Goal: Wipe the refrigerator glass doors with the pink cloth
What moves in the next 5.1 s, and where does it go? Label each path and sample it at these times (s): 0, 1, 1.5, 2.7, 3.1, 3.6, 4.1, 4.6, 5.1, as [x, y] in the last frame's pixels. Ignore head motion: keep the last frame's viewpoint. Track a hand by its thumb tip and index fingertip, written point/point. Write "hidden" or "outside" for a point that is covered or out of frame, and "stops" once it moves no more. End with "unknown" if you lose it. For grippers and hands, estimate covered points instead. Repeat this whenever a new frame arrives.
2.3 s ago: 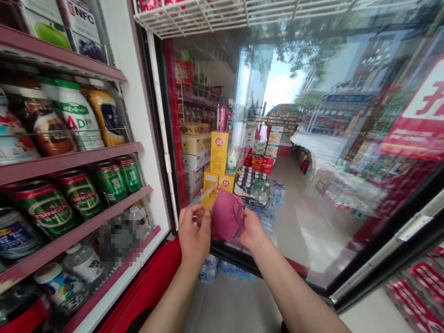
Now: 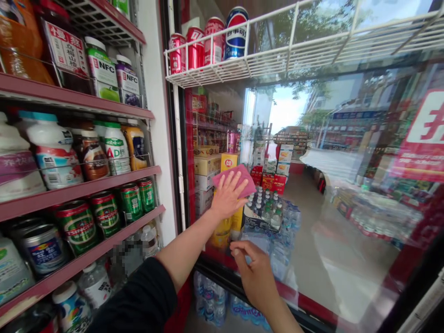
pink cloth: [234, 182] [277, 186] [213, 161] [260, 169] [221, 169] [317, 173] [416, 179] [317, 169] [414, 181]
left hand: [246, 198]/[244, 179] [286, 209]/[295, 194] [231, 161]/[211, 150] [241, 192]/[241, 171] [219, 193]/[213, 171] [288, 198]/[287, 170] [320, 204]/[327, 172] [304, 200]/[312, 169] [322, 207]/[331, 175]
right hand: [236, 246]/[228, 247] [281, 207]/[271, 204] [289, 195]/[280, 177] [248, 182]/[247, 163] [220, 182]/[211, 166] [304, 189]/[303, 163] [377, 186]/[418, 163] [304, 194]/[304, 166] [370, 196]/[395, 164]

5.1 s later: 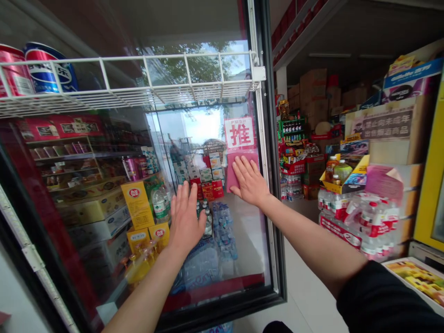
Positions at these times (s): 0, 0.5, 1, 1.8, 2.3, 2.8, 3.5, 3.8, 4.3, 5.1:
pink cloth: [242, 171] [237, 167] [182, 165] [71, 192] [44, 211] [80, 242] [179, 227] [211, 220] [248, 210] [203, 189]
left hand: [202, 209]/[195, 184] [159, 221]/[146, 199] [122, 242]/[103, 220] [53, 267]/[27, 240] [33, 286]/[6, 259] [63, 290]/[49, 261] [161, 264]/[152, 235] [193, 255]/[185, 227] [213, 250]/[207, 222] [188, 240]/[178, 214]
right hand: [231, 187]/[231, 164] [224, 181]/[229, 158] [173, 184]/[170, 158] [57, 217]/[44, 190] [22, 237]/[8, 210] [68, 267]/[51, 250] [172, 248]/[163, 229] [203, 239]/[197, 220] [237, 227]/[235, 208] [190, 209]/[190, 187]

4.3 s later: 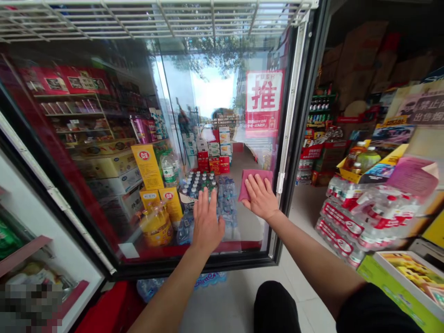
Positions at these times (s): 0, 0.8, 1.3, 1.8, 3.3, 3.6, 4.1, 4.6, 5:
pink cloth: [256, 185] [213, 157] [226, 173] [256, 152] [72, 160] [76, 180] [129, 196] [177, 262] [191, 332]
left hand: [218, 217]/[214, 190] [194, 204]/[185, 179] [204, 200]/[198, 175] [182, 204]/[173, 179] [80, 219]/[52, 192] [81, 225]/[56, 201] [112, 236]/[94, 209] [154, 265]/[164, 259] [173, 316]/[177, 326]
right hand: [242, 199]/[243, 181] [197, 176]/[198, 153] [217, 191]/[212, 170] [235, 166]/[248, 142] [63, 182]/[43, 157] [72, 199]/[47, 182] [130, 211]/[110, 203] [184, 241]/[178, 247] [208, 294]/[198, 308]

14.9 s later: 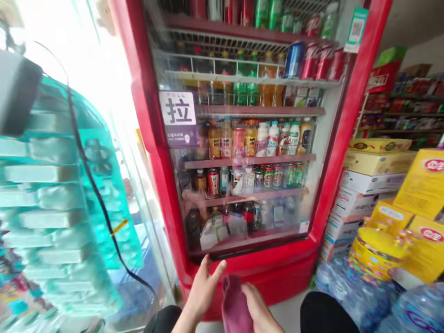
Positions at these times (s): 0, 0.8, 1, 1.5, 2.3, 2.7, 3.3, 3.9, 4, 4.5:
pink cloth: [235, 304] [188, 173] [190, 168] [188, 161] [185, 161] [216, 160] [214, 161] [241, 155] [250, 156] [278, 153]
left hand: [223, 261]/[214, 255] [175, 158]/[172, 163] [177, 155]/[174, 156] [182, 177]/[183, 158] [179, 184]/[178, 163] [199, 181]/[196, 160] [200, 180]/[196, 158] [224, 179]/[220, 158] [229, 179]/[227, 158] [226, 179]/[224, 157]
right hand: [236, 277]/[235, 281] [196, 158]/[199, 156] [196, 156]/[201, 152] [188, 167]/[184, 163] [178, 180]/[170, 162] [207, 177]/[204, 157] [204, 178]/[200, 160] [234, 171]/[231, 153] [242, 170]/[240, 153] [260, 159]/[273, 145]

